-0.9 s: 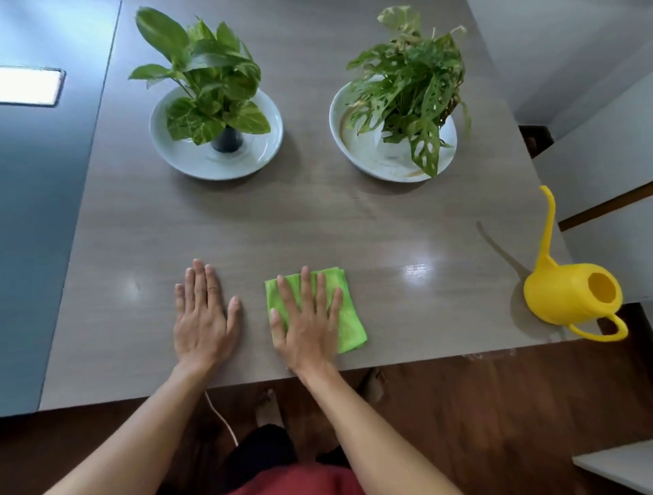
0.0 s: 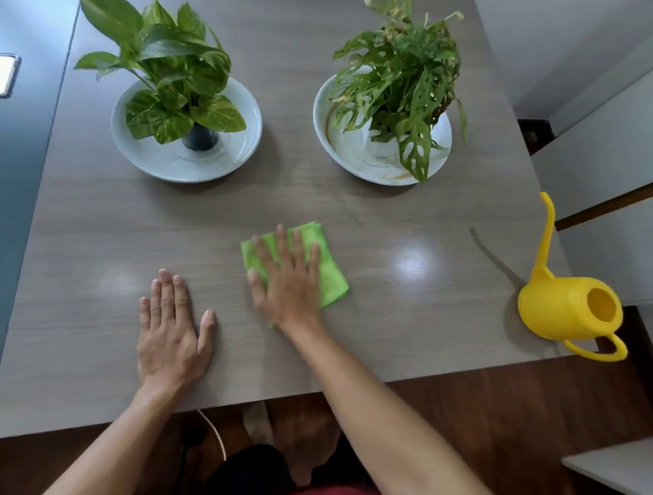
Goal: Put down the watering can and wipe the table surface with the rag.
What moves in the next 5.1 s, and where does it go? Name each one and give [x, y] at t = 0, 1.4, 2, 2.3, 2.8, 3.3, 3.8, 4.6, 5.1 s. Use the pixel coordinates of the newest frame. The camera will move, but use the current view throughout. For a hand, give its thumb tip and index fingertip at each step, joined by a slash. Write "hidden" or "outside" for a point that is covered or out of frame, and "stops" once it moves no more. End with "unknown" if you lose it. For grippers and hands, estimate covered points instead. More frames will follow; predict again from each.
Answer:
green folded rag: [295, 268] [319, 233] [235, 251] [110, 297] [82, 178] [84, 261] [283, 244] [326, 201] [460, 223]
left hand: [208, 311]/[173, 280] [126, 319]/[90, 293] outside outside outside outside [202, 242]/[172, 217] [218, 232]/[177, 210] [357, 221]/[330, 192]
right hand: [256, 275]/[262, 242] [282, 227]/[291, 200] [199, 266]/[191, 235] [67, 329]/[53, 295] [33, 195]/[31, 165] [37, 296]/[30, 265] [247, 253]/[248, 221] [293, 202]/[294, 177] [430, 209]/[440, 191]

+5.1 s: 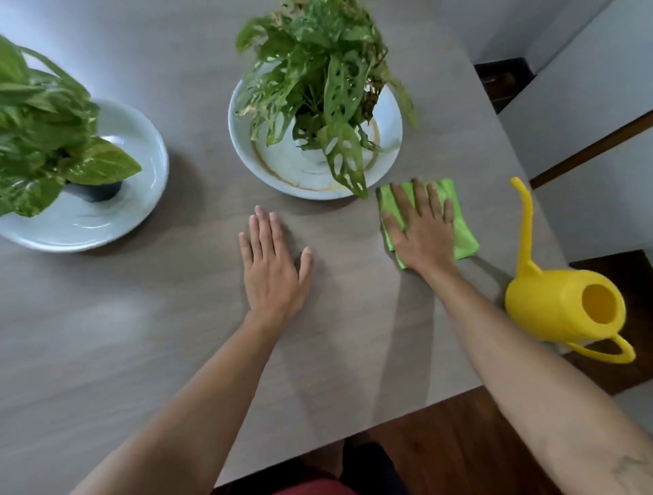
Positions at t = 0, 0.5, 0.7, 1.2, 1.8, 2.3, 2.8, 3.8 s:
green folded rag: [426, 223] [434, 162] [424, 198] [429, 318] [266, 382] [265, 389] [254, 387] [17, 465]
left hand: [304, 249]/[268, 218] [311, 246]/[268, 217] [309, 247]/[267, 218] [294, 335]/[262, 296] [169, 389]/[133, 354] [281, 366]/[241, 327] [299, 371]/[272, 329] [82, 424]/[57, 378]
right hand: [390, 213]/[400, 187] [397, 150]/[411, 131] [386, 190]/[395, 166] [388, 312]/[396, 277] [219, 388]/[228, 343] [321, 324]/[325, 288] [326, 324]/[330, 289] [320, 324]/[329, 288]

